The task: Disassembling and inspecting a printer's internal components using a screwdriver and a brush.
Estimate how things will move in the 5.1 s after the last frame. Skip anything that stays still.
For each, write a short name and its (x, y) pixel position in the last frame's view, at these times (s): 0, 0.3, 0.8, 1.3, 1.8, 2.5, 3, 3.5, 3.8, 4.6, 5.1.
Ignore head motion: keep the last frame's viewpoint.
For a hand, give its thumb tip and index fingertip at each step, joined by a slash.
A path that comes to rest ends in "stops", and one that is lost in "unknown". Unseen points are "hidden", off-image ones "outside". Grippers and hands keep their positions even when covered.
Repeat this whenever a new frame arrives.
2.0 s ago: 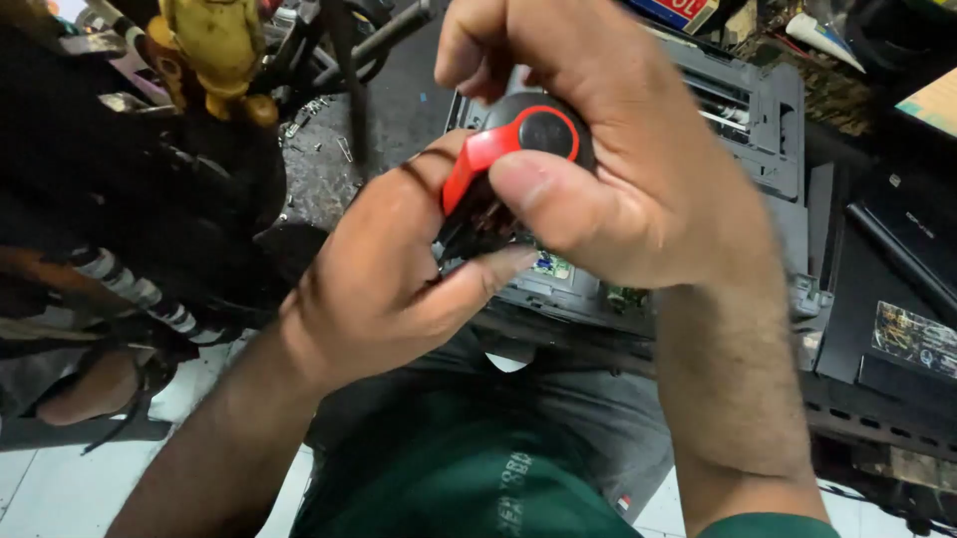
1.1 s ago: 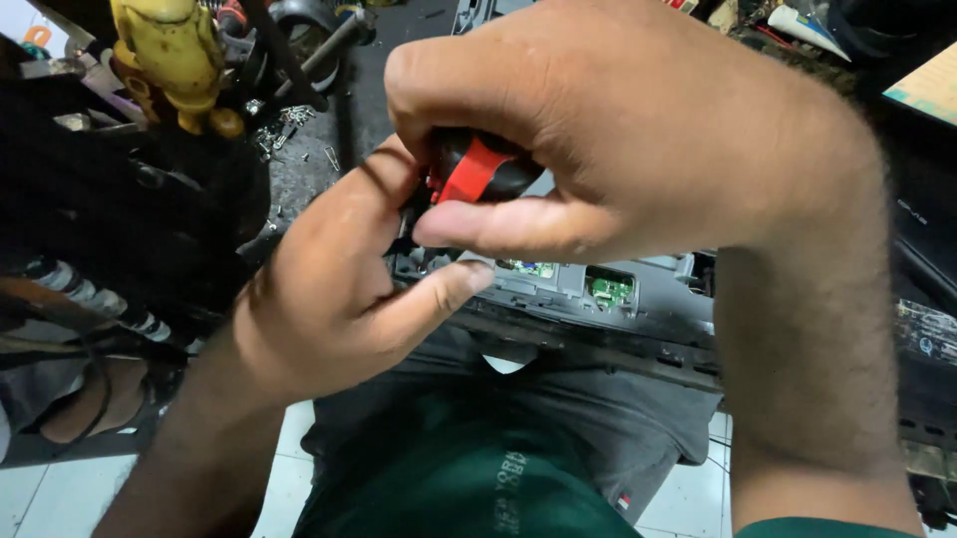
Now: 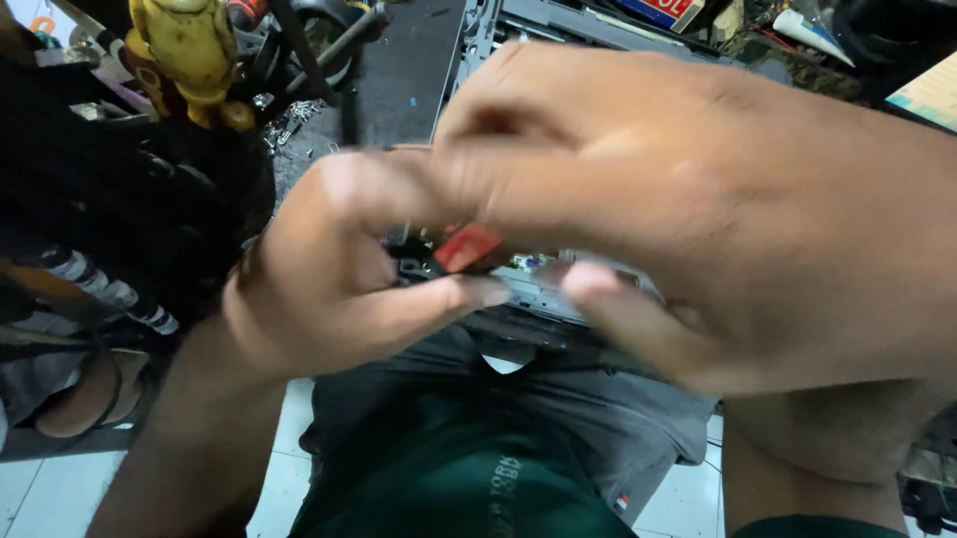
black and red multi-bit screwdriver: (467, 244) (500, 170) (470, 177) (468, 217) (463, 242) (440, 175) (489, 138) (513, 155) (491, 171) (582, 217) (565, 271)
left hand: (510, 301)/(479, 263) (512, 253)/(481, 180) (473, 294)/(433, 133) (469, 288)/(492, 214) (499, 274)/(496, 128) (452, 287)/(441, 159) (521, 290)/(472, 176) (502, 246)/(455, 151) (483, 275)/(479, 190) (437, 304)/(416, 248) (441, 291)/(409, 293)
right hand: (455, 304)/(508, 227) (451, 271)/(502, 184) (464, 259)/(511, 157) (468, 237)/(516, 120) (498, 247)/(549, 114) (455, 251)/(508, 89) (431, 221)/(477, 50) (445, 240)/(523, 71) (550, 203)/(451, 38) (649, 141)/(571, 117) (741, 229)/(455, 240)

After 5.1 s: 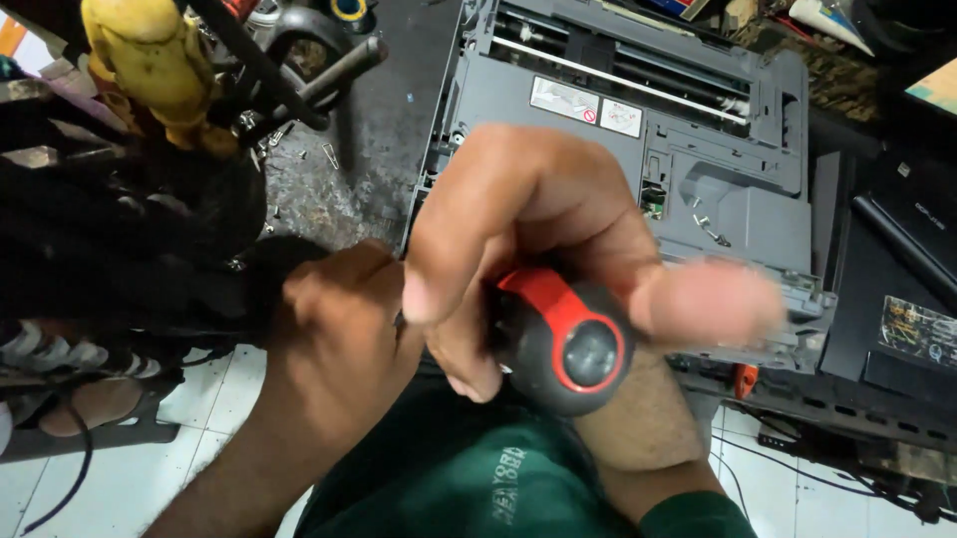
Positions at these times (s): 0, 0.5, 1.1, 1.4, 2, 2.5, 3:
black and red multi-bit screwdriver: (550, 341) (630, 390) outside outside (892, 459) (816, 426) outside
gray printer body: (628, 176) (628, 176) (628, 176) (628, 176) (628, 176) (614, 148) (623, 127)
small metal screw: hidden hidden (592, 284) (718, 233) hidden hidden hidden
left hand: (433, 301)/(398, 304) (419, 337)/(400, 313) (633, 270)/(627, 266) (697, 235)/(708, 230) unknown
right hand: (758, 307)/(427, 293) (794, 373)/(625, 314) outside outside outside/(909, 395) (840, 396)/(816, 338) (951, 343)/(869, 283)

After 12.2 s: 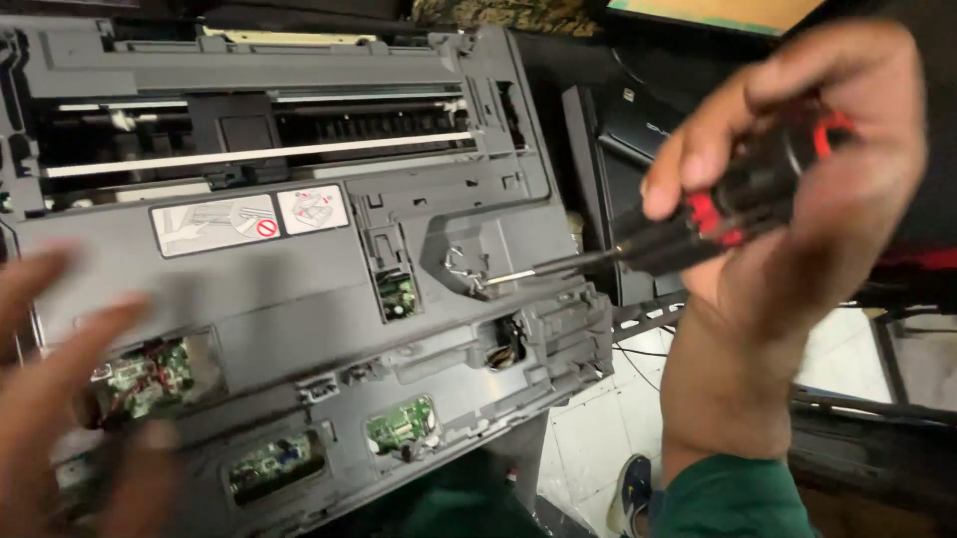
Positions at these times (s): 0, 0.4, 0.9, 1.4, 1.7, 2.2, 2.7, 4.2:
black and red multi-bit screwdriver: (718, 202) (771, 227) (683, 215) (654, 220) (646, 221) (614, 227) (636, 252) (735, 329)
left hand: (207, 418)/(209, 313) (618, 332)/(583, 292) (567, 283)/(567, 289) (570, 293)/(534, 308) (581, 292)/(578, 291) (559, 284)/(543, 294) (549, 293)/(559, 289) (581, 296)/(677, 221)
right hand: (847, 177)/(767, 100) outside/(842, 116) (739, 287)/(693, 165) (642, 266)/(623, 181) (610, 258)/(604, 185) (574, 262)/(567, 186) (613, 288)/(594, 210) (862, 431)/(906, 369)

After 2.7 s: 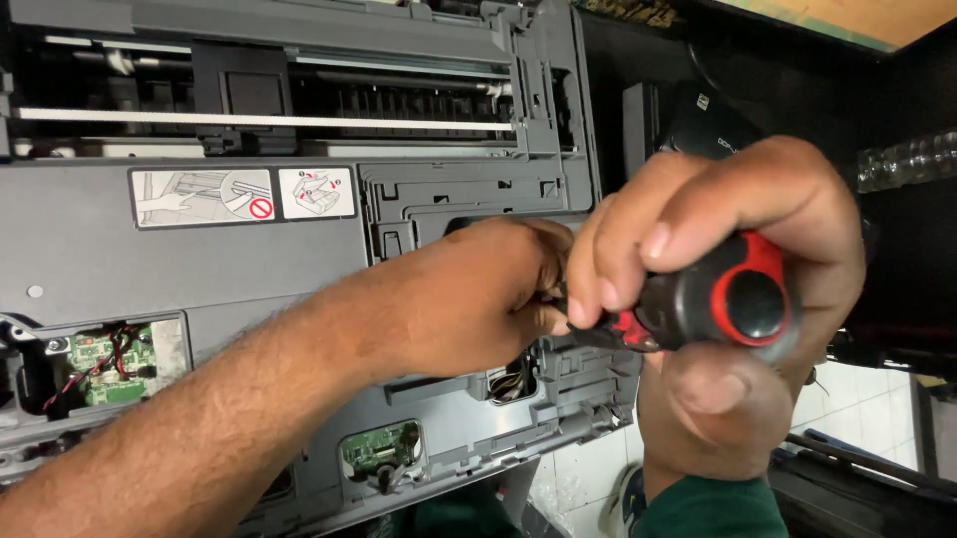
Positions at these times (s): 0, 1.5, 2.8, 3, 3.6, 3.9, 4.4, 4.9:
black and red multi-bit screwdriver: (695, 303) (832, 454) (791, 348) (778, 346) (707, 326) (672, 313) (676, 336) (680, 349)
left hand: (573, 323)/(585, 318) (613, 342)/(762, 277) (597, 337)/(629, 309) (585, 326)/(616, 299) (211, 470)/(234, 417) (244, 489)/(257, 455) (212, 480)/(255, 447) (225, 432)/(238, 408)
right hand: (671, 379)/(657, 253) outside (814, 396)/(932, 326) (793, 400)/(879, 319) (777, 377)/(770, 294) (745, 374)/(734, 293) (738, 339)/(729, 384) (761, 345)/(684, 403)

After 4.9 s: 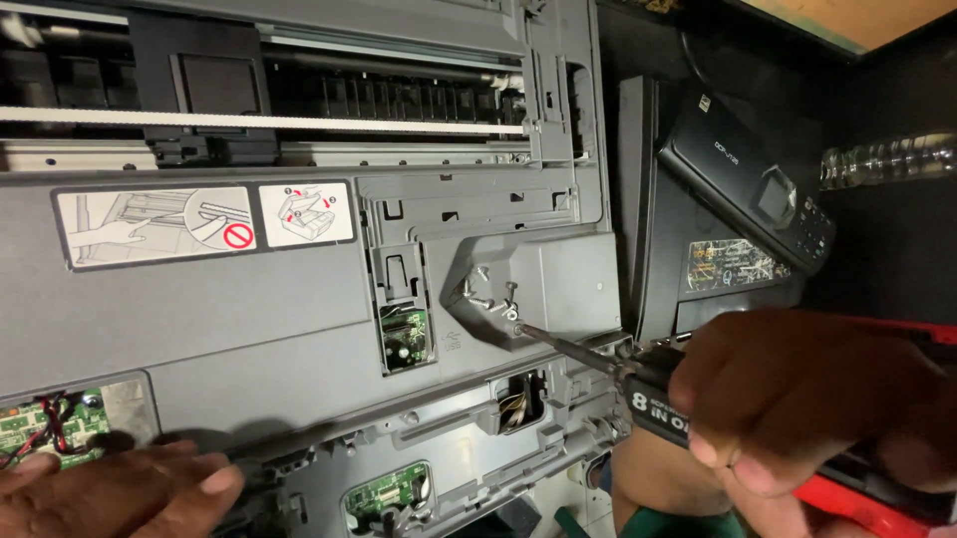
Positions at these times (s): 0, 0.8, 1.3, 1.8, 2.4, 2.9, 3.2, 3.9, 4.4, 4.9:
black and red multi-bit screwdriver: (763, 433) (748, 419) (779, 430) (796, 451) (817, 485) (765, 385) (778, 357) (769, 364) (788, 389) (788, 377)
left hand: (193, 472)/(206, 441) (227, 535)/(257, 489) (200, 476)/(182, 447) (207, 529)/(249, 457) (705, 468)/(712, 393) (707, 432)/(702, 395) (731, 430)/(725, 382) (743, 447)/(721, 374) outside/(763, 423) (736, 478)/(748, 389)
right hand: (891, 464)/(754, 480) (893, 467)/(766, 467) outside (870, 394)/(858, 347) outside/(757, 470) (660, 415)/(751, 353) (701, 483)/(786, 264) (725, 404)/(784, 322) (747, 408)/(792, 319) (750, 468)/(789, 234)

